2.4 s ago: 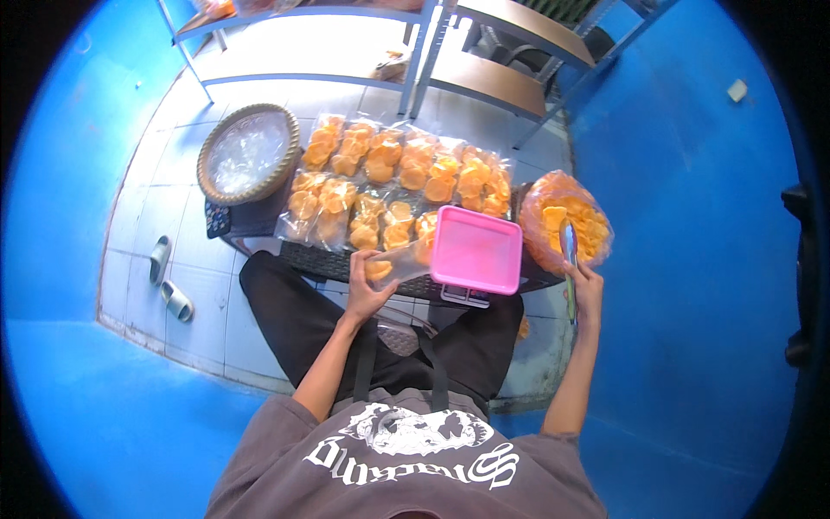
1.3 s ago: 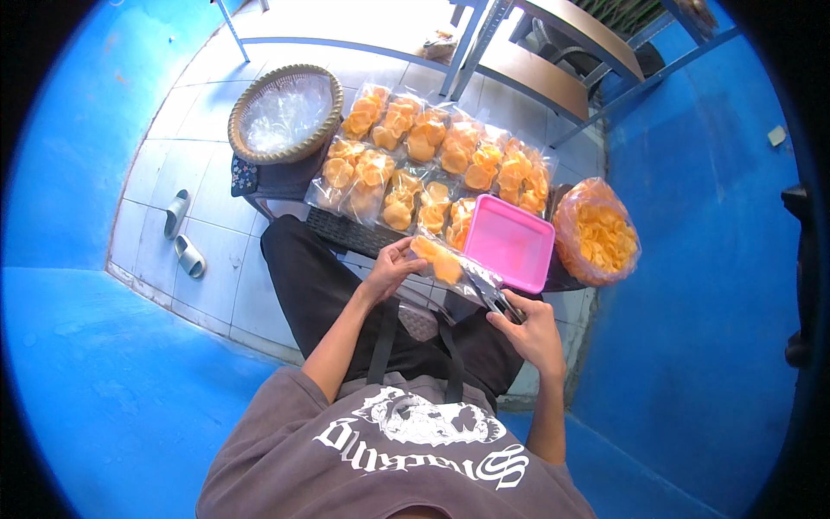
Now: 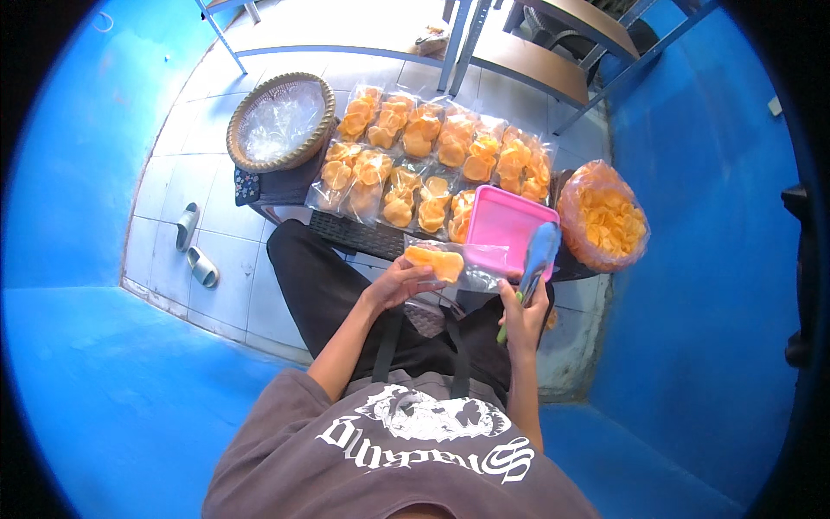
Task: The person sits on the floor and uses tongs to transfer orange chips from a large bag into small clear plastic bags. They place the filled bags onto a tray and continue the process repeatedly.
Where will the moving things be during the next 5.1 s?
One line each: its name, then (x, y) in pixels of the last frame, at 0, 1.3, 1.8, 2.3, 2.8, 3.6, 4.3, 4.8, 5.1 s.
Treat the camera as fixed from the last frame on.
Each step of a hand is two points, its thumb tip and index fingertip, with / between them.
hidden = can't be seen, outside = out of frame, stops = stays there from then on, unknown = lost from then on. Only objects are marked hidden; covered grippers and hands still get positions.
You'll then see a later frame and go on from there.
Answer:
metal tongs with green handle: (532, 275) (517, 275) (546, 283) (575, 288) (570, 288) (562, 290) (524, 284) stops
small clear plastic bag of chips: (453, 266) (453, 309) (487, 301) (510, 299) (487, 292) (487, 294) (471, 310) stops
right hand: (503, 285)/(513, 279) (487, 313)/(502, 287) (501, 308)/(520, 291) (538, 315)/(552, 291) (535, 310)/(546, 288) (520, 311)/(542, 279) (494, 318)/(506, 284) stops

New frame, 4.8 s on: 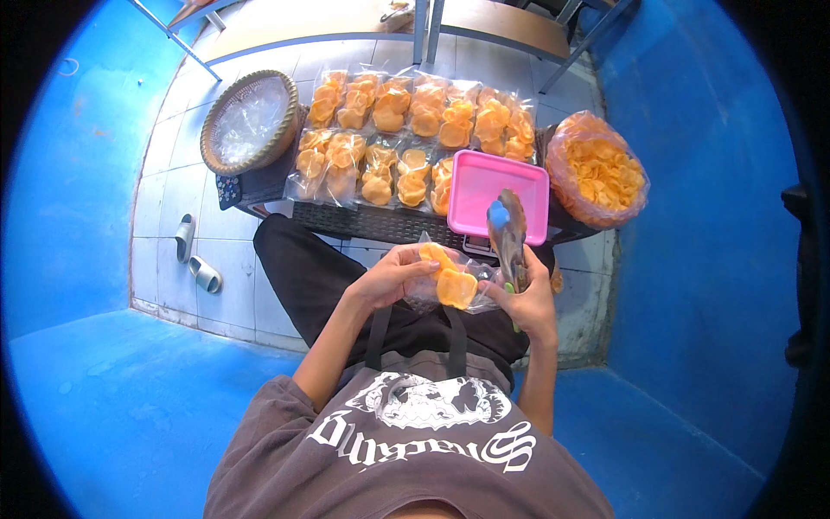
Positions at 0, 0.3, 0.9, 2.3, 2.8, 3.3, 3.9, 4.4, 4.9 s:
metal tongs with green handle: (510, 249) (509, 249) (493, 252) (532, 246) (530, 247) (507, 250) (507, 256) (610, 223) (621, 191)
small clear plastic bag of chips: (455, 279) (458, 276) (451, 271) (448, 278) (453, 269) (435, 245) (433, 252) (399, 252) (388, 243)
left hand: (438, 264)/(451, 249) (442, 267)/(453, 245) (455, 288)/(458, 254) (400, 240)/(427, 251) (411, 245)/(430, 245) (398, 230)/(408, 221) (382, 236)/(400, 226) (352, 226)/(387, 226) (359, 222)/(389, 221)
right hand: (480, 286)/(496, 251) (479, 285)/(497, 253) (465, 289)/(498, 270) (492, 264)/(511, 253) (495, 277)/(509, 253) (477, 270)/(504, 262) (475, 287)/(494, 262) (592, 230)/(611, 237) (616, 197)/(628, 191)

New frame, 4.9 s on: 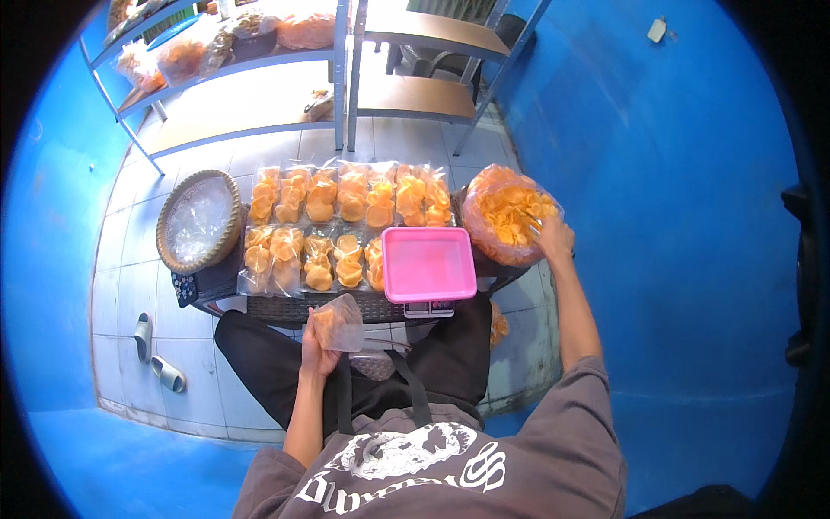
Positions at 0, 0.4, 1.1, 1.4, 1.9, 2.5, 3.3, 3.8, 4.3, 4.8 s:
metal tongs with green handle: (538, 226) (509, 255) (438, 322) (432, 329) (449, 301) (432, 305) (455, 304) (477, 302) (539, 235) (521, 211)
small clear plastic bag of chips: (337, 323) (355, 309) (371, 316) (376, 324) (381, 320) (395, 338) (391, 336) (372, 313) (323, 342) (320, 329)
small bunch of orange chips: hidden (475, 223) (395, 307) (389, 321) (374, 325) hidden hidden hidden hidden hidden
left hand: (308, 309)/(335, 303) (311, 310)/(339, 304) (314, 309)/(343, 298) (318, 309)/(349, 303) (331, 319)/(351, 304) (375, 333)/(373, 318) (360, 327)/(372, 314) (353, 330)/(349, 305) (306, 330)/(326, 316) (290, 323)/(329, 313)
right hand: (535, 233)/(545, 224) (509, 270)/(501, 267) (445, 338)/(436, 334) (443, 343)/(432, 328) (450, 318)/(444, 319) (419, 340)/(425, 316) (434, 324)/(435, 306) (483, 309)/(466, 307) (534, 247)/(546, 239) (516, 220)/(527, 216)

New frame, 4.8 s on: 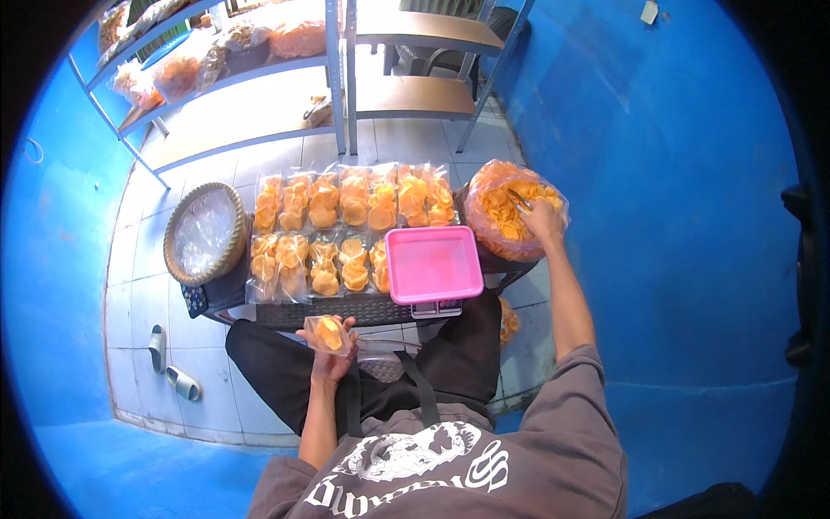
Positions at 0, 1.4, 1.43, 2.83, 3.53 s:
metal tongs with green handle: (525, 205) (528, 243) (523, 250) (443, 336) (446, 332)
small clear plastic bag of chips: (328, 333) (361, 311) (363, 311) (394, 339) (393, 339)
small bunch of orange chips: hidden (493, 210) (484, 220) (395, 343) (396, 341)
left hand: (298, 329)/(337, 317) (315, 317)/(347, 303) (316, 317)/(348, 303) (370, 346)/(379, 320) (368, 348)/(383, 316)
right hand: (521, 215)/(531, 209) (529, 247)/(527, 255) (527, 256)/(524, 264) (464, 342)/(457, 332) (464, 343)/(459, 330)

